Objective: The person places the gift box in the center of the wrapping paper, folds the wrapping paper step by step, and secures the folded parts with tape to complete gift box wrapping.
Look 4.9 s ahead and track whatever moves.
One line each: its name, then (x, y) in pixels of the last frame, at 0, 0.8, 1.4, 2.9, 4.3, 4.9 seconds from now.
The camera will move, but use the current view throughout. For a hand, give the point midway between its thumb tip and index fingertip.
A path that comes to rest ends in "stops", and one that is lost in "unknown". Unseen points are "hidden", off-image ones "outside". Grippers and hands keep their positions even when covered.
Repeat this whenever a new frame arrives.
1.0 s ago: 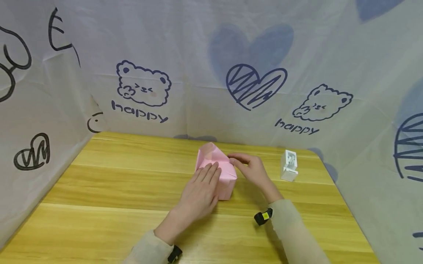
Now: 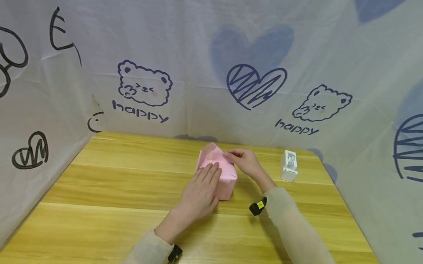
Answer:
left hand: (217, 179) (217, 179) (217, 179) (217, 179) (201, 156) (204, 161)
right hand: (222, 153) (217, 149) (214, 145) (228, 155) (226, 173) (226, 173)

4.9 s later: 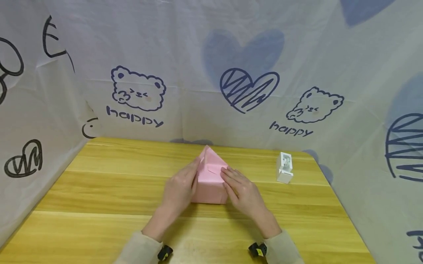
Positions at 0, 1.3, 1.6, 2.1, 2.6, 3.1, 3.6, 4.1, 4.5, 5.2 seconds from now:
left hand: (199, 165) (207, 178) (207, 178) (203, 176) (203, 178) (197, 158) (201, 160) (203, 158) (206, 155) (209, 152)
right hand: (221, 176) (215, 176) (213, 178) (213, 178) (209, 178) stops

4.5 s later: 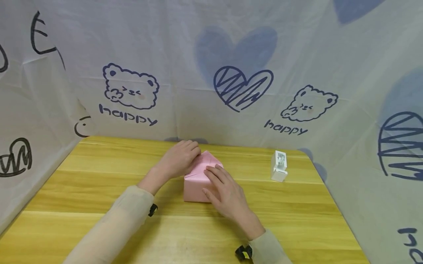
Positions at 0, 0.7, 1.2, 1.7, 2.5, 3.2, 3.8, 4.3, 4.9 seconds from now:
left hand: (200, 154) (203, 151) (205, 150) (205, 154) (200, 169) (200, 172) (199, 174) stops

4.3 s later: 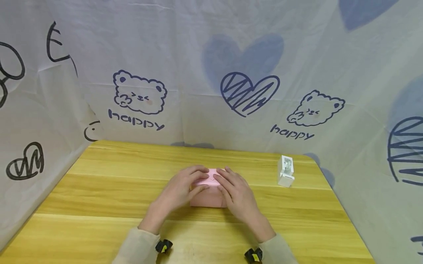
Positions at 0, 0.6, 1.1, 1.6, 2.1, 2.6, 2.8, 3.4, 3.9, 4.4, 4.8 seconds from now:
right hand: (214, 178) (219, 175) (263, 162) (289, 167) (286, 172) (284, 172) (284, 172) (285, 171) (283, 173) stops

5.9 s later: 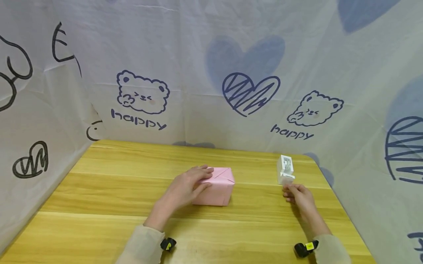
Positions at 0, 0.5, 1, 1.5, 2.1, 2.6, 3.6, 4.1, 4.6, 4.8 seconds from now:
strip of clear tape: (288, 182) (288, 183) (289, 181) (289, 182) (290, 184) (275, 187) (219, 189) stops
left hand: (211, 177) (211, 177) (211, 177) (211, 177) (211, 177) (211, 176) (212, 187) stops
right hand: (282, 182) (282, 184) (283, 183) (284, 183) (284, 187) (268, 186) (217, 190) stops

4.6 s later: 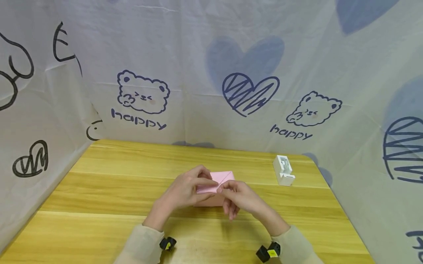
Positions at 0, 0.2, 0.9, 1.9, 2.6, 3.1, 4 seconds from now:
left hand: (213, 187) (213, 187) (213, 183) (212, 182) (212, 181) (209, 171) unknown
right hand: (216, 190) (216, 190) (220, 189) (222, 192) (217, 181) (221, 174) unknown

